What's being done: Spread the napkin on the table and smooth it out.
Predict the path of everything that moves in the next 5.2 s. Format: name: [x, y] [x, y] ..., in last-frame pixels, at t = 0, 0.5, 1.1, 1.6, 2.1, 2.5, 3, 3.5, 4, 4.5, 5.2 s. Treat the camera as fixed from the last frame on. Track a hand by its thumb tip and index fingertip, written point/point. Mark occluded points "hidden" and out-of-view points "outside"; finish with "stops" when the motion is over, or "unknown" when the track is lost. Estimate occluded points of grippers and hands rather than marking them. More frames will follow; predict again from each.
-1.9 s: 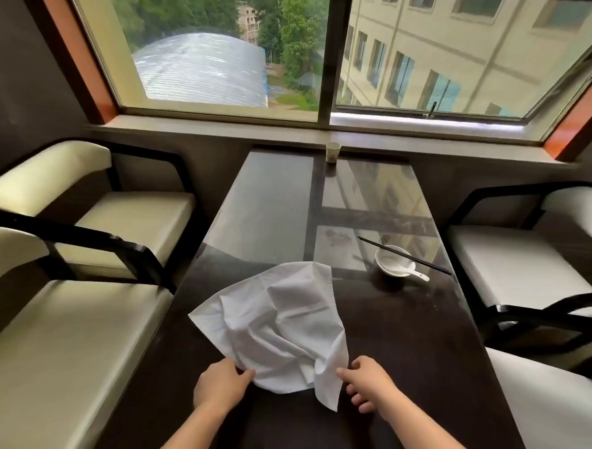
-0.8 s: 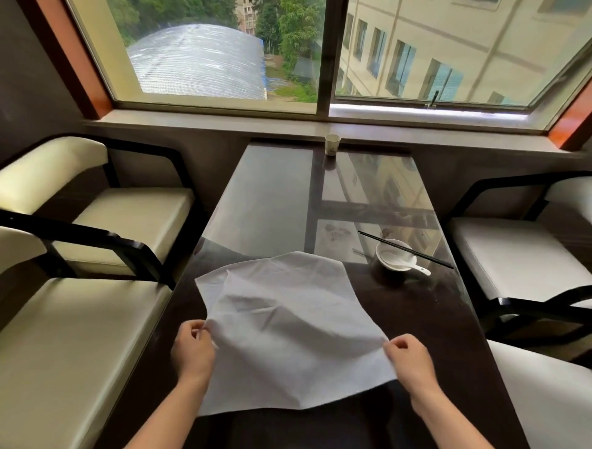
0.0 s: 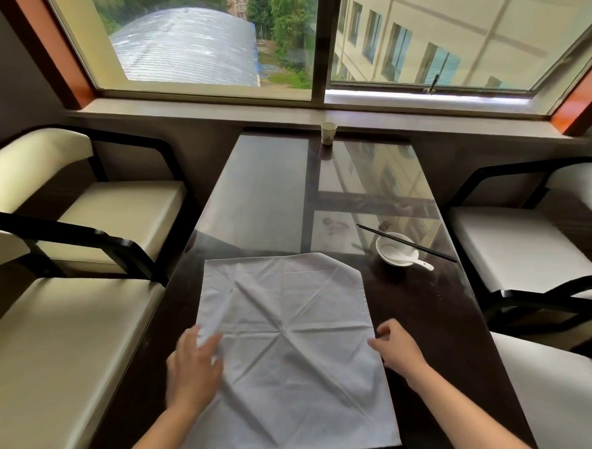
white cloth napkin: [285, 341] [284, 333] [283, 334] [281, 338] [283, 332] [288, 329] [282, 339] [285, 341] [271, 337] stops
left hand: [221, 357]/[219, 333] [249, 368]/[237, 331] [228, 360]/[219, 326] [220, 369]/[217, 359] [251, 304]/[244, 278] [270, 298]/[262, 271] [233, 353]/[231, 316] [198, 397]/[189, 369] [176, 407]/[174, 378] [170, 400]/[161, 369] [156, 414]/[159, 399]
right hand: [367, 341]/[377, 337] [344, 270]/[344, 259] [366, 341]/[370, 328] [381, 397]/[387, 384] [377, 407]/[380, 387] [380, 403]/[379, 390] [355, 413]/[370, 377] [309, 401]/[321, 364] [259, 347]/[273, 310] [356, 416]/[383, 387] [377, 438]/[374, 412]

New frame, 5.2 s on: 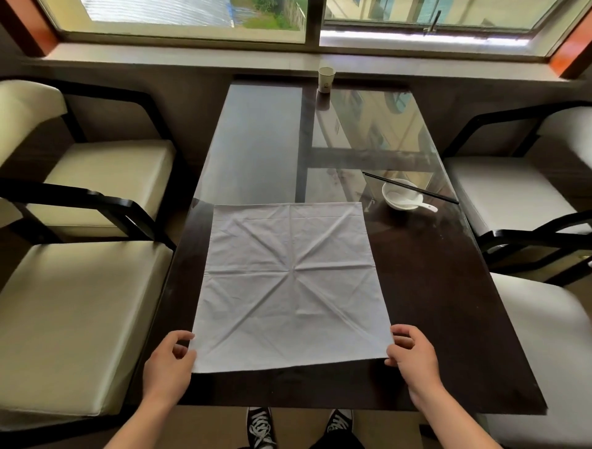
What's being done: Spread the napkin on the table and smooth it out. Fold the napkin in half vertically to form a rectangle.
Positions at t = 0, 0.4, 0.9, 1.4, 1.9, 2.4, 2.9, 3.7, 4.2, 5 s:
white cloth napkin: [292, 280] [293, 283] [292, 282] [294, 285] [295, 283] [291, 268] [289, 256] [292, 257] [292, 248] [290, 253]
left hand: [191, 349]/[193, 337] [192, 358]/[201, 341] [190, 355]/[199, 344] [185, 340]/[187, 333] [188, 316]/[186, 310] [194, 264]/[192, 260] [205, 229]/[204, 227] [210, 227]/[206, 226] [251, 277]/[237, 260] [249, 289]/[228, 264]
right hand: [392, 353]/[389, 333] [406, 358]/[394, 339] [397, 344]/[394, 338] [409, 336]/[407, 331] [403, 307]/[403, 304] [377, 241]/[376, 241] [361, 216]/[361, 217] [357, 216]/[360, 220] [275, 286]/[275, 260] [369, 284]/[381, 271]

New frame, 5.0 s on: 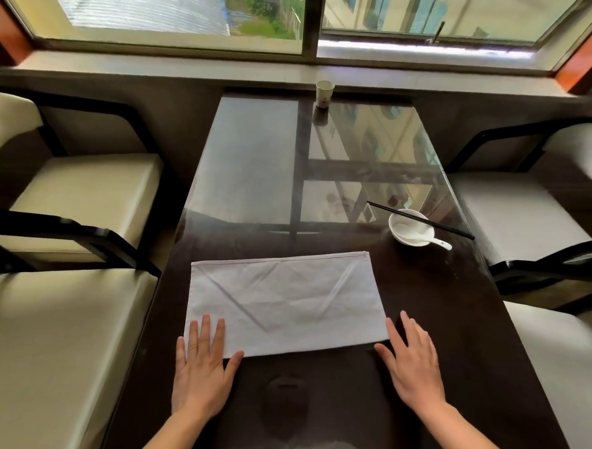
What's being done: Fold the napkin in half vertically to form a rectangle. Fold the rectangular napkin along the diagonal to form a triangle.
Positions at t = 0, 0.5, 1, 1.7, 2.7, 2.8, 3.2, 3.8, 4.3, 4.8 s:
white cloth napkin: [286, 303] [287, 303] [296, 317] [309, 339] [290, 336] [288, 335] [284, 334] [283, 334] [280, 335] [286, 331]
left hand: [238, 351]/[214, 317] [230, 347]/[212, 318] [229, 356]/[210, 329] [333, 407]/[342, 392] [286, 412]/[286, 397] [287, 414]/[288, 398] [287, 420]/[284, 393] [287, 432]/[286, 398] [289, 435]/[287, 397] [294, 435]/[289, 398]
right hand: [378, 342]/[391, 321] [389, 328]/[394, 324] [399, 366]/[396, 335] [404, 397]/[403, 393] [344, 314]/[347, 317] [336, 309]/[340, 311] [324, 307]/[328, 309] [318, 304]/[325, 305] [317, 301]/[328, 297] [398, 326]/[395, 317]

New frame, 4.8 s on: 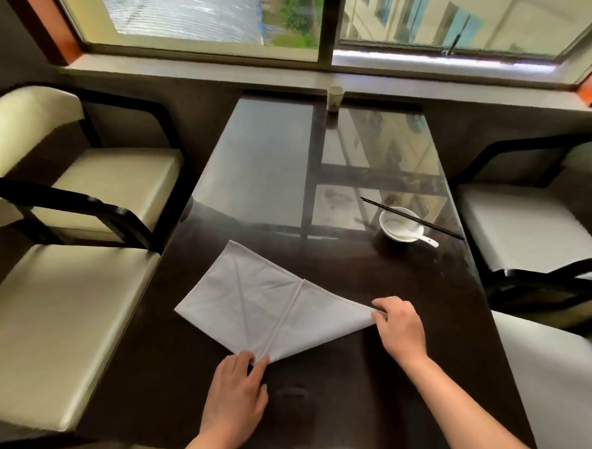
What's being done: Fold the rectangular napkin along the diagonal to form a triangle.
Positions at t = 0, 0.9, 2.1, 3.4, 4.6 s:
white cloth napkin: [268, 305] [269, 304] [269, 306] [269, 314] [278, 313]
left hand: [263, 398]/[263, 365] [262, 395]/[259, 365] [208, 299]/[194, 286] [202, 343]/[199, 332] [217, 369]/[233, 354]
right hand: [375, 312]/[374, 304] [336, 356]/[336, 329] [380, 314]/[383, 315] [349, 276]/[349, 273] [290, 368]/[282, 362]

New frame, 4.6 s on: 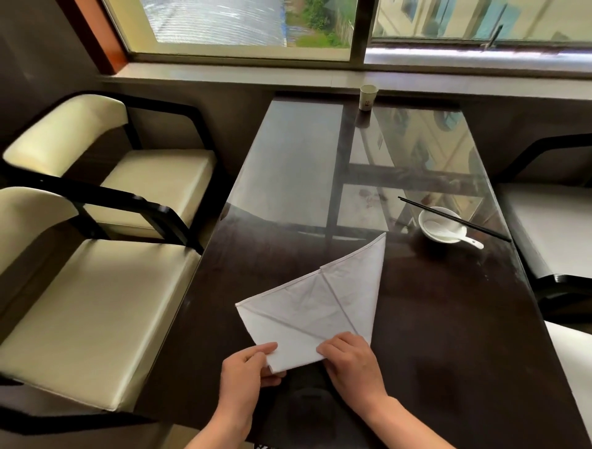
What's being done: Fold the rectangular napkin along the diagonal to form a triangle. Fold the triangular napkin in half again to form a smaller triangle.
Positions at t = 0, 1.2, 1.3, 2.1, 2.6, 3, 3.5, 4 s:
white cloth napkin: [319, 310] [331, 300] [328, 301] [328, 300] [332, 297] [333, 301] stops
left hand: [262, 361]/[277, 347] [250, 315]/[252, 311] [251, 319]/[253, 309] [248, 309]/[251, 303] [286, 334]/[284, 301] [275, 324]/[271, 297] [249, 304]/[242, 301] [250, 310]/[249, 308]
right hand: [331, 365]/[324, 358] [318, 308]/[329, 321] [316, 294]/[327, 308] [331, 288]/[333, 293] [309, 335]/[312, 310] [322, 379]/[333, 346] [350, 376]/[357, 359] [353, 376]/[355, 357]

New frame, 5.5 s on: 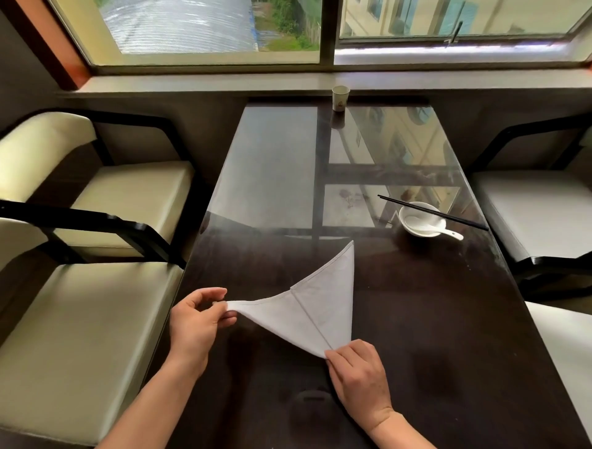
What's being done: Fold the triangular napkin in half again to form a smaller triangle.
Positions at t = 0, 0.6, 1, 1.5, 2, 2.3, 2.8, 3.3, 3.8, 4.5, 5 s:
white cloth napkin: [313, 305] [326, 295] [330, 291] [338, 297] [336, 300] [330, 306] [329, 305] [335, 293] [336, 302] [331, 316] [332, 317]
left hand: [226, 305]/[226, 294] [292, 249]/[294, 234] [340, 238]/[341, 226] [361, 247]/[356, 240] [307, 273]/[316, 264] [285, 321]/[290, 307] [353, 362]/[340, 343] [319, 377]/[325, 379] [271, 330]/[270, 335] [260, 352]/[267, 346] [279, 338]/[275, 329]
right hand: [332, 357]/[331, 358] [337, 364]/[338, 356] [338, 345]/[341, 333] [342, 338]/[353, 331] [356, 310]/[361, 310] [349, 247]/[360, 253] [353, 246]/[356, 242] [372, 257]/[372, 256] [394, 316]/[400, 318] [396, 336]/[396, 341] [403, 340]/[402, 340]

